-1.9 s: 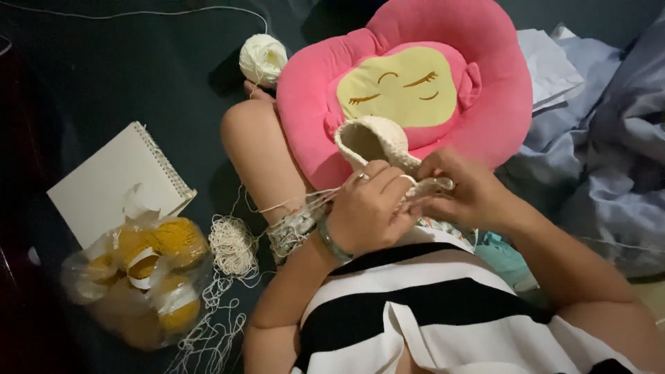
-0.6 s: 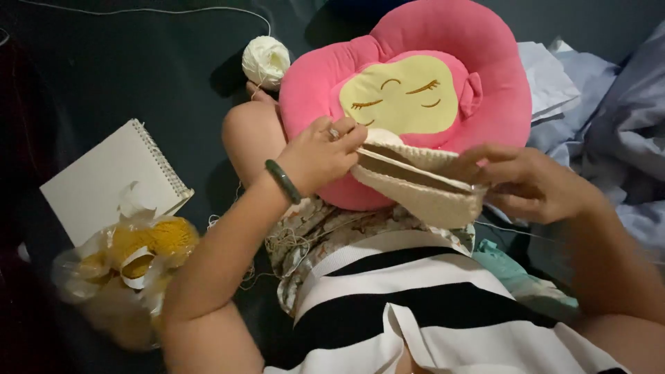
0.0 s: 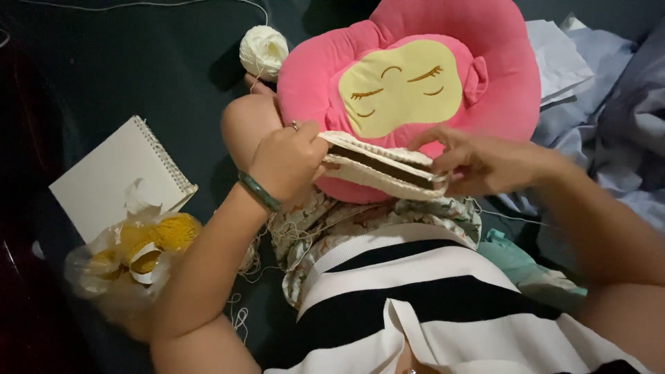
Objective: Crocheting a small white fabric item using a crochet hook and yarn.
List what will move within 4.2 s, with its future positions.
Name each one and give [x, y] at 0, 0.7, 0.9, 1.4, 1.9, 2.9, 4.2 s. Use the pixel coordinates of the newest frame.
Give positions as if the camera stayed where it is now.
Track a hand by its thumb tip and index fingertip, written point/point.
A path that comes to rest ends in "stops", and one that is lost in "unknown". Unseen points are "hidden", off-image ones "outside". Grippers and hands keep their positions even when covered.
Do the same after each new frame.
white crocheted pouch: [381, 169] [395, 153] [396, 153] [402, 149] [397, 144] [393, 141] [380, 146]
metal crochet hook: hidden hidden hidden hidden [442, 93] [442, 91] [441, 107]
left hand: [319, 157]/[311, 153] [343, 176]/[349, 140] [348, 160]/[345, 122] [351, 132]/[333, 129] [347, 138]/[338, 133] [334, 133]/[337, 111] [299, 119]/[308, 97]
right hand: [443, 196]/[439, 187] [448, 162]/[448, 149] [459, 172]/[453, 166] [444, 149]/[443, 129] [445, 123]/[438, 83] [448, 119]/[431, 67] [427, 130]/[433, 91]

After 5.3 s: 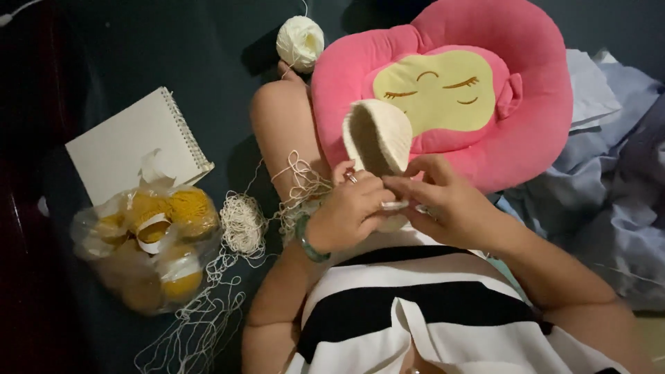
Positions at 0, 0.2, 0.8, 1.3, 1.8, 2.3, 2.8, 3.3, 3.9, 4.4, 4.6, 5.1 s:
white crocheted pouch: [378, 151] [386, 163] [398, 194] [400, 180] [400, 173] [396, 167] [402, 178] [402, 173] [405, 175] [405, 176] [402, 176] [396, 179]
metal crochet hook: hidden hidden hidden hidden [426, 181] [419, 180] [430, 176] [434, 175] [435, 175] [447, 174] [441, 180] [432, 185]
left hand: [391, 215]/[391, 204] [386, 220]/[385, 210] [380, 235]/[361, 208] [390, 210]/[397, 200] [386, 193]/[395, 189] [417, 198]/[410, 153] [418, 215]/[434, 154] [421, 199]/[433, 151] [419, 203]/[438, 153] [421, 199]/[428, 148] [411, 204]/[418, 155] [405, 211]/[410, 160]
right hand: [404, 205]/[390, 180] [398, 218]/[411, 204] [434, 224]/[421, 201] [429, 221]/[423, 206] [432, 197]/[430, 178] [433, 192]/[437, 168] [437, 205]/[428, 171] [452, 190]/[440, 170] [454, 190]/[442, 170] [460, 188]/[447, 166] [456, 193]/[442, 172] [446, 197]/[433, 177]

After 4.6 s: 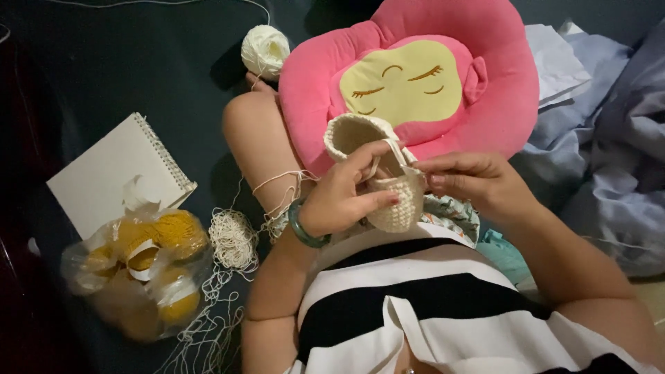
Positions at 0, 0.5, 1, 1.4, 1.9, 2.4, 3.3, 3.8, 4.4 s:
white crocheted pouch: [380, 172] [375, 175] [372, 178] [372, 180] [372, 181] [370, 186] [315, 151] [336, 155] [344, 167]
metal crochet hook: [419, 171] [411, 177] [410, 182] [411, 186] [410, 189] [408, 188] [339, 134] [353, 139] [366, 144]
left hand: [392, 199]/[393, 150] [387, 207]/[386, 155] [379, 211]/[388, 163] [376, 211]/[387, 166] [374, 214]/[389, 168] [372, 212]/[388, 170] [313, 161]/[309, 97] [339, 164]/[333, 101] [352, 163]/[346, 104]
right hand: [435, 183]/[419, 163] [426, 188]/[411, 170] [423, 191]/[408, 175] [424, 195]/[410, 181] [423, 199]/[408, 184] [424, 197]/[410, 183] [365, 148]/[340, 130] [369, 147]/[351, 129] [381, 154]/[364, 133]

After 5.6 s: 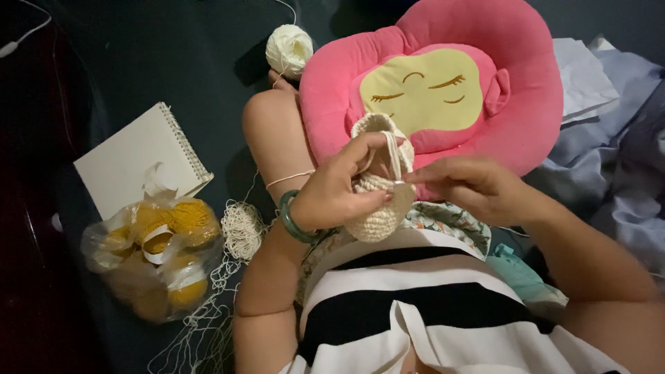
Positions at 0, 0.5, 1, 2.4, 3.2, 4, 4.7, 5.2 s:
white crocheted pouch: [380, 179] [385, 146] [358, 130] [368, 139] [382, 166] [383, 165] stops
metal crochet hook: [403, 182] [417, 187] hidden [408, 166] [422, 171] [419, 173] [413, 174] [421, 182]
left hand: [386, 198]/[395, 147] [398, 195]/[412, 156] [397, 157]/[403, 140] [394, 173]/[417, 148] [393, 182]/[414, 156] [396, 182]/[414, 138] [397, 185]/[425, 135] [397, 188]/[409, 131]
right hand: [436, 189]/[413, 182] [463, 208]/[429, 189] [420, 174]/[407, 160] [456, 189]/[420, 165] [440, 178]/[417, 153] [435, 185]/[414, 160] [439, 192]/[420, 178] [452, 200]/[429, 183]

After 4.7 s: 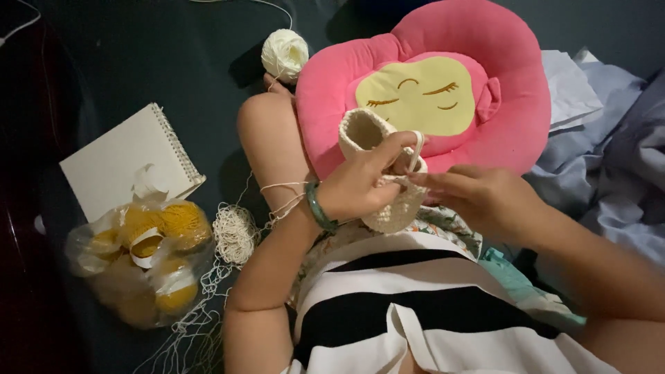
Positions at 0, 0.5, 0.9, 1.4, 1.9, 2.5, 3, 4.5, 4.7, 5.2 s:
white crocheted pouch: [382, 170] [385, 169] [391, 154] [383, 152] [387, 164] [386, 162] [387, 167] [392, 170] [394, 171] [397, 166]
metal crochet hook: [408, 178] [416, 186] [423, 179] [431, 171] [425, 181] [427, 184] [427, 181] [441, 184] [443, 184] [450, 202]
left hand: [393, 188]/[422, 140] [393, 191]/[405, 135] [405, 189]/[415, 141] [423, 174]/[389, 125] [401, 190]/[396, 123] [414, 191]/[420, 139] [413, 192]/[426, 140] [416, 198]/[435, 153] [415, 199]/[439, 155] [422, 206]/[440, 171]
right hand: [434, 196]/[415, 182] [447, 204]/[425, 186] [461, 211]/[428, 182] [435, 174]/[435, 162] [438, 190]/[427, 172] [453, 197]/[428, 177] [445, 193]/[425, 175] [462, 198]/[452, 182] [463, 199]/[456, 189] [478, 219]/[464, 211]

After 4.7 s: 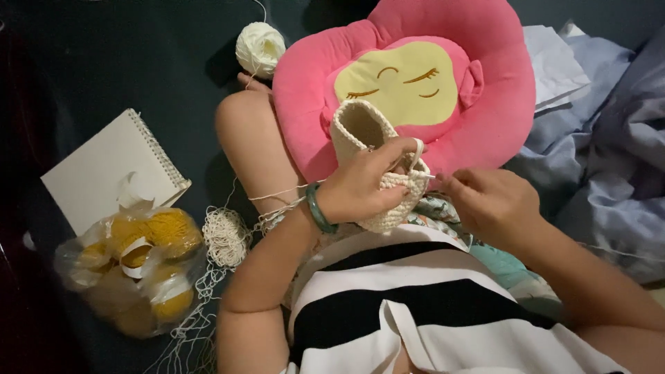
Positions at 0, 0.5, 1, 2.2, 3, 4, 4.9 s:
metal crochet hook: [428, 176] [437, 192] [430, 183] [435, 191] [435, 189] [434, 199] [430, 192]
left hand: [401, 192]/[422, 146] [408, 199]/[424, 162] [412, 192]/[430, 149] [407, 203]/[426, 168] [411, 198]/[431, 164] [402, 214]/[430, 177] [401, 208]/[428, 170]
right hand: [449, 189]/[441, 180] [466, 207]/[452, 201] [452, 191]/[440, 182] [465, 200]/[455, 190] [453, 195]/[440, 184] [467, 213]/[452, 201] [459, 204]/[444, 193]

